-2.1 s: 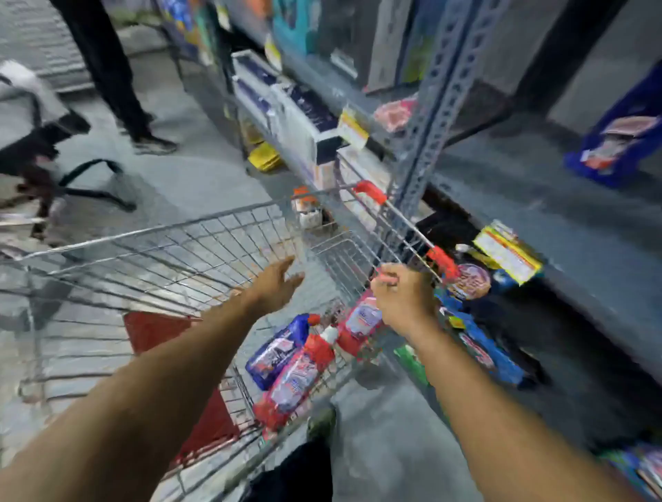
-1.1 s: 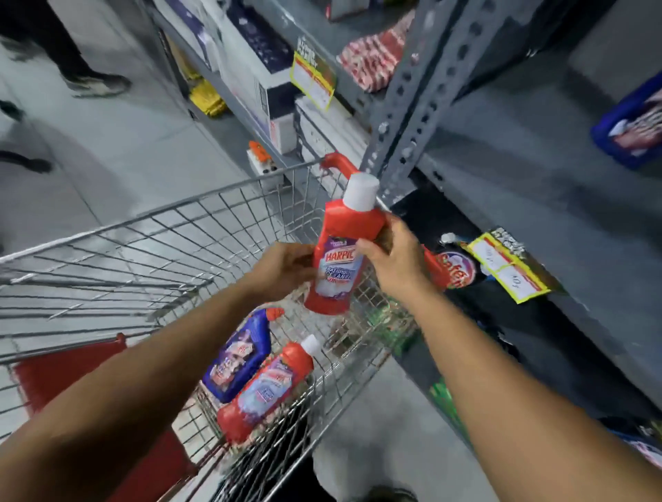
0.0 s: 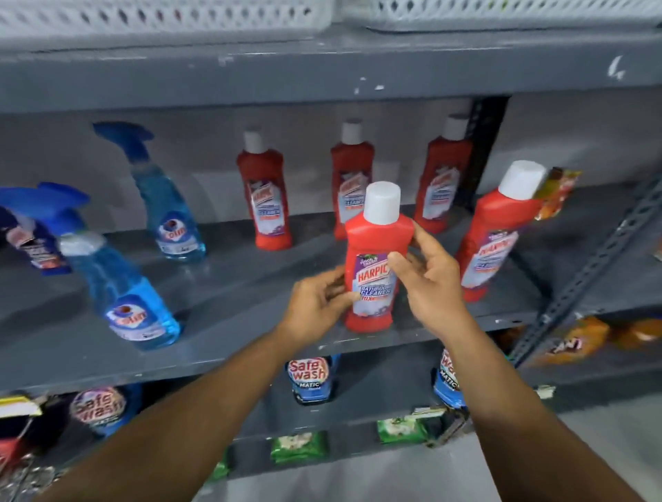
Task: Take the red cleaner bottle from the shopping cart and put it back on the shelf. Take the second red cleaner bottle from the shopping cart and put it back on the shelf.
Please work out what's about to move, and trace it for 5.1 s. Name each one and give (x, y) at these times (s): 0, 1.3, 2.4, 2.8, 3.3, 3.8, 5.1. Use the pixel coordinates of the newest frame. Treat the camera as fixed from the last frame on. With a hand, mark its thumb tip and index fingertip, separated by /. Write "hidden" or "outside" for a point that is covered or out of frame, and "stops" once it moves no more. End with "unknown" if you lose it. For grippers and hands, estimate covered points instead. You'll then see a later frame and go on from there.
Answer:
red Harpic bottle with white cap: (375, 265) hidden hidden hidden hidden (353, 277) hidden
red Harpic bottle with white cap: outside outside outside outside outside (221, 325) hidden
left hand: (354, 299)/(353, 266) outside outside outside outside (263, 381)/(252, 348) outside
right hand: (390, 257)/(398, 222) outside outside outside outside (211, 238)/(220, 222) outside

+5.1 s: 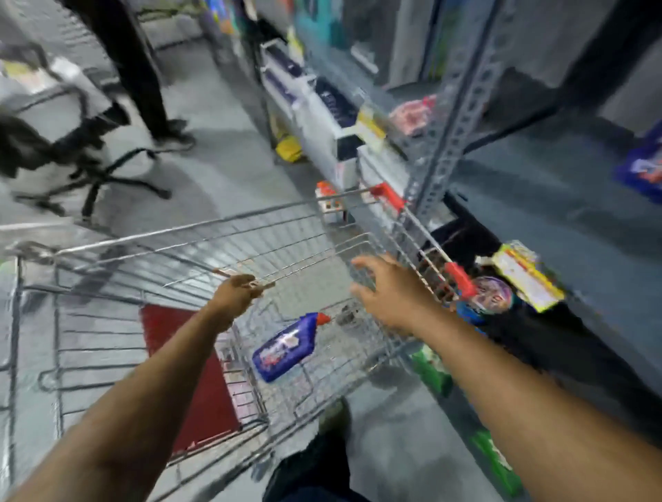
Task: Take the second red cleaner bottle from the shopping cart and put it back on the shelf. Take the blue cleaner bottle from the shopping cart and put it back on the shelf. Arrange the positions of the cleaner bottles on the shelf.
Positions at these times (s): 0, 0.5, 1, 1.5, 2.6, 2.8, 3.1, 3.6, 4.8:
blue Harpic bottle with orange cap: (287, 347) (291, 344) (300, 306) (457, 203) outside outside (641, 215) (612, 197) (592, 206)
left hand: (256, 293)/(253, 285) (266, 348)/(267, 357) (268, 323)/(272, 322) (407, 277)/(416, 258) (617, 291)/(642, 259) (618, 298)/(634, 264) (571, 260)/(583, 234) (548, 244)/(566, 219) outside
right hand: (353, 286)/(352, 263) (306, 335)/(310, 334) (311, 288)/(316, 290) (502, 169)/(500, 147) outside outside outside outside outside

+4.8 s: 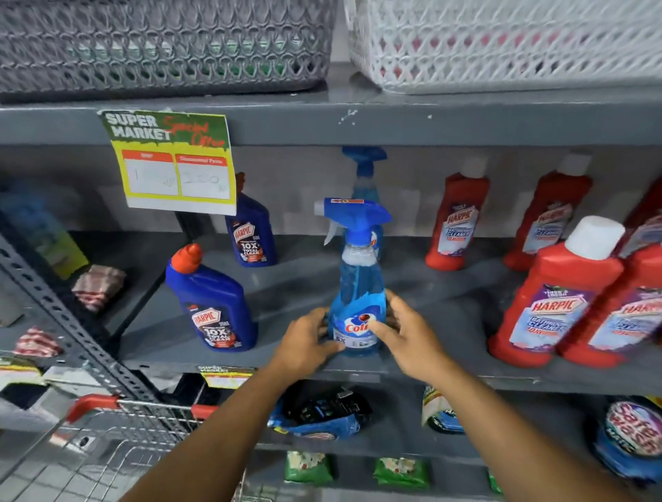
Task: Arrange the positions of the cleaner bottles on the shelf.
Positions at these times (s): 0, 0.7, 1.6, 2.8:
red Harpic bottle with white cap: (553, 300) (539, 301) (493, 298) (493, 298)
blue Colin spray bottle: (359, 292) (335, 300) stops
left hand: (342, 347)/(339, 314) (545, 358)/(511, 300) (586, 404)/(562, 358) outside
right hand: (370, 323)/(368, 291) (599, 282)/(627, 234) outside outside

